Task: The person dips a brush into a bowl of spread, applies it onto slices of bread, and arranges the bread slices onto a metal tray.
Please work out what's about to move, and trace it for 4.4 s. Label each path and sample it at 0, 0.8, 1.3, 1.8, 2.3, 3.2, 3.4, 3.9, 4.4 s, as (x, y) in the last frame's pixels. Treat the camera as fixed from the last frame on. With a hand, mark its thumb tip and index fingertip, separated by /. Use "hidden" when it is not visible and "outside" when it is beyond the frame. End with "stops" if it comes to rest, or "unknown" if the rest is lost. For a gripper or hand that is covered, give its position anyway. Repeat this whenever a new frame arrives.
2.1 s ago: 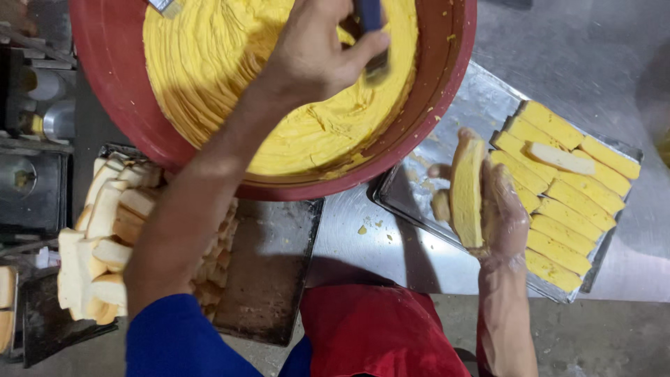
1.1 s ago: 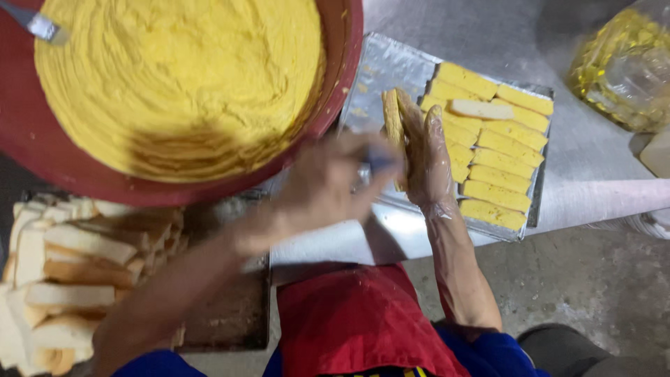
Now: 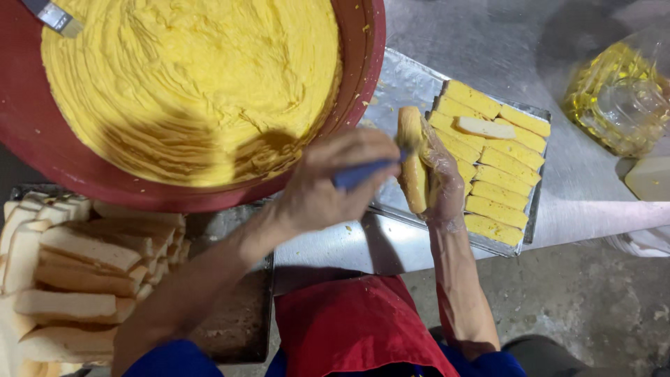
blue-handled pastry brush: (375, 169) (359, 196) (407, 250) (405, 235) (365, 82) (317, 131) (286, 141) (205, 158) (253, 62)
buttered bread slice: (412, 159) (418, 139) (425, 142) (426, 145) (454, 174) (442, 198) stops
oblong bread slice: (485, 128) (485, 128) (485, 128) (485, 128) (485, 128) (485, 128) (485, 128) (492, 111) (487, 150)
left hand: (392, 166)/(389, 156) (393, 207)/(385, 197) (424, 240)/(428, 226) (416, 212)/(428, 197) (380, 96)/(377, 84) (339, 143)/(343, 139) (309, 143)/(302, 136) (229, 150)/(222, 145) (268, 77)/(264, 66)
right hand: (433, 145)/(415, 119) (433, 130)/(432, 100) (441, 122)/(425, 105) (449, 133)/(419, 126) (452, 202)/(460, 156) (482, 191)/(513, 157) (532, 150)/(554, 125) (500, 129)/(500, 115) (506, 145)/(488, 122)

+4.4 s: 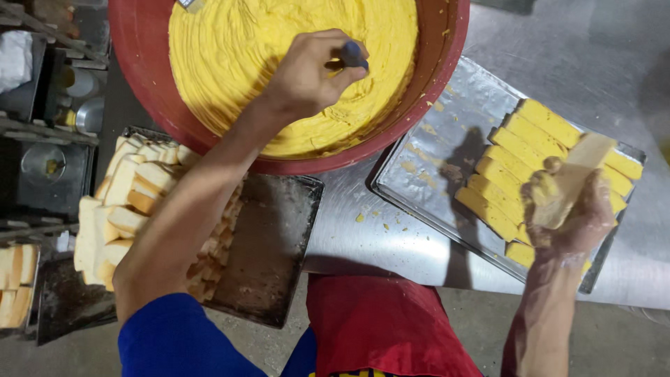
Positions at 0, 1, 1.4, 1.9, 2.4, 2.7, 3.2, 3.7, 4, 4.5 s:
blue-handled pastry brush: (352, 57) (454, 214) (458, 234) (451, 213) (418, 130) (413, 238) (362, 40) (338, 53) (439, 205) (444, 242)
oblong bread slice: (572, 180) (473, 154) (474, 151) (489, 134) (487, 145) (483, 159) (503, 169) (505, 172) (496, 149) (498, 151)
left hand: (362, 72)/(360, 62) (468, 222)/(477, 215) (467, 223)/(485, 213) (448, 213)/(473, 201) (440, 139)/(436, 135) (435, 233)/(439, 221) (379, 54)/(375, 50) (348, 58)/(349, 50) (458, 207)/(469, 190) (452, 241)/(472, 222)
right hand: (595, 178)/(577, 151) (496, 148)/(467, 131) (497, 138)/(470, 116) (511, 133)/(472, 123) (519, 135)/(482, 121) (524, 143)/(486, 132) (539, 163)/(519, 138) (543, 160)/(511, 139) (533, 138)/(500, 110) (531, 133)/(494, 113)

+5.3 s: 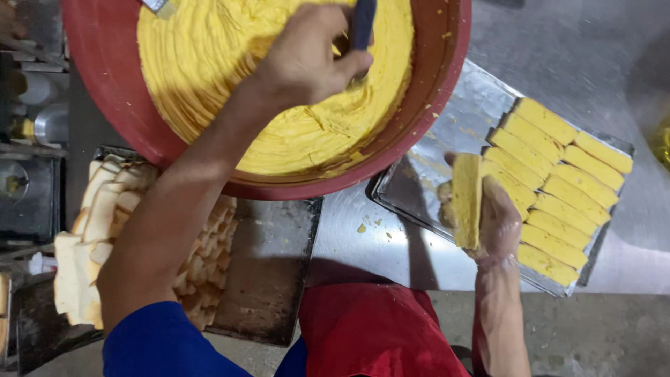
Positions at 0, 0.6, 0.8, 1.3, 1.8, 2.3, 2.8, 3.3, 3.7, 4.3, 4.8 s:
blue-handled pastry brush: (362, 29) (329, 60) (406, 105) (480, 106) (470, 121) (355, 28) (358, 56) (456, 205) (465, 137) (453, 168) (462, 273)
oblong bread slice: (467, 200) (479, 185) (471, 182) (473, 183) (472, 175) (471, 182) (471, 186) (466, 174) (469, 188) (475, 186) (494, 172)
left hand: (368, 45)/(359, 36) (341, 57)/(337, 51) (429, 136)/(431, 118) (500, 127)/(504, 125) (490, 133)/(499, 122) (366, 36)/(366, 31) (367, 56)/(363, 45) (470, 221)/(472, 210) (485, 157)/(482, 152) (478, 175)/(481, 161) (457, 261)/(479, 258)
right hand: (495, 180)/(450, 159) (513, 181)/(489, 150) (502, 168)/(472, 147) (503, 164)/(471, 149) (505, 154)/(474, 138) (531, 157)/(465, 137) (527, 165)/(463, 149) (527, 163)/(462, 146) (516, 171)/(466, 154) (502, 173)/(474, 157) (525, 157)/(499, 129)

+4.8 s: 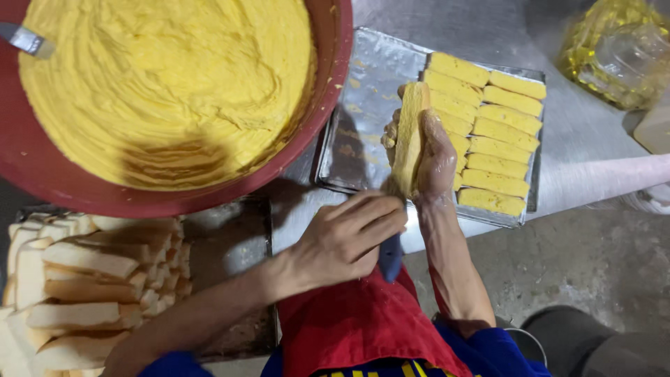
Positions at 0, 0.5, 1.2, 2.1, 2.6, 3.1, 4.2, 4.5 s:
blue-handled pastry brush: (392, 236) (343, 144) (421, 119) (232, 82) (248, 104) (265, 112) (259, 140) (257, 142)
oblong bread slice: (409, 136) (408, 134) (438, 129) (426, 164) (454, 115) (446, 114) (414, 169) (428, 183)
left hand: (386, 226)/(401, 216) (370, 148)/(360, 134) (439, 132)/(430, 118) (268, 83)/(265, 75) (283, 105)/(279, 103) (292, 119)/(294, 118) (289, 139)/(277, 131) (288, 141)/(276, 131)
right hand: (429, 115)/(402, 96) (433, 115)/(410, 103) (454, 124)/(440, 102) (446, 143)/(414, 130) (461, 150)/(431, 135) (427, 128)/(474, 91) (410, 199)/(398, 173) (401, 190)/(420, 149)

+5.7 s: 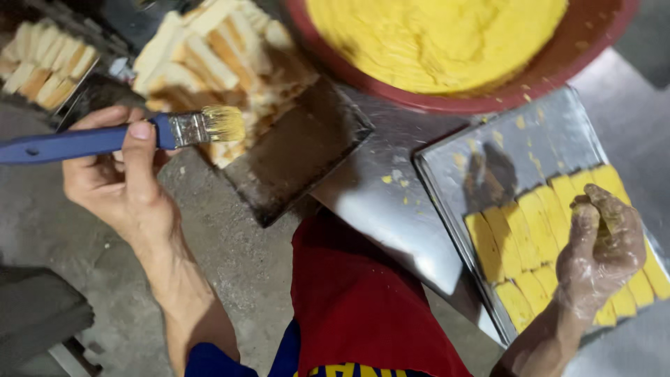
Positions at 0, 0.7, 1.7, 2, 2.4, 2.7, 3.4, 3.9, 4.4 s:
blue-handled pastry brush: (117, 138) (97, 186) (110, 166) (109, 165) (124, 166) (127, 167) (131, 166) (146, 158) (167, 147)
bunch of plain bread slices: hidden (263, 46) (293, 13) (232, 84) (231, 94) (245, 91) (229, 106) (229, 107) (293, 125)
left hand: (138, 126)/(121, 117) (112, 172)/(97, 168) (118, 153)/(113, 149) (119, 155)/(113, 149) (133, 153)/(134, 149) (136, 154)/(134, 149) (139, 156)/(139, 150) (150, 151)/(147, 141) (171, 143)/(170, 133)
right hand: (588, 204)/(592, 194) (253, 88)/outside (286, 37)/outside (239, 126)/(251, 39) (240, 133)/(235, 45) (244, 116)/(258, 59) (237, 136)/(225, 50) (253, 143)/(224, 56) (304, 172)/(317, 61)

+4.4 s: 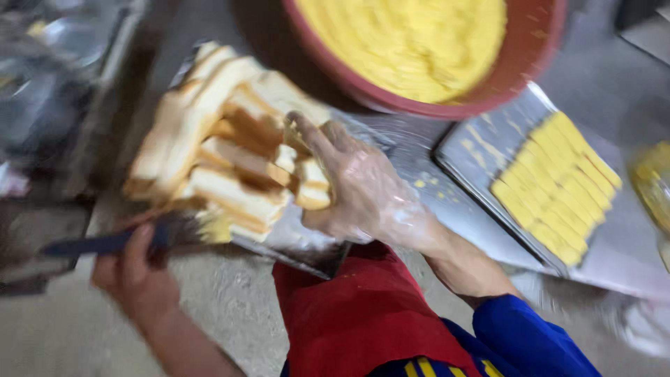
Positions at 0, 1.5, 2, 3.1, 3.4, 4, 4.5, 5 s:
blue-handled pastry brush: (141, 237) (400, 106) (420, 42) (421, 70) (417, 79) (554, 181) (541, 155) (484, 41)
bunch of plain bread slices: (298, 176) (532, 192) stops
wide bread slice: hidden (541, 204) (594, 234) (549, 212) (546, 210) (519, 151) (507, 165) (531, 181)
left hand: (145, 231)/(140, 220) (404, 95)/(403, 95) (435, 62)/(440, 47) (437, 87)/(424, 93) (430, 90)/(422, 95) (561, 173)/(576, 173) (551, 172)/(556, 168) (497, 53)/(489, 50)
right hand: (314, 215)/(303, 113) (525, 209)/(540, 187) (630, 244)/(598, 217) (570, 218)/(553, 193) (564, 217)/(551, 192) (539, 168)/(515, 156) (534, 161)/(515, 138) (553, 171)/(532, 152)

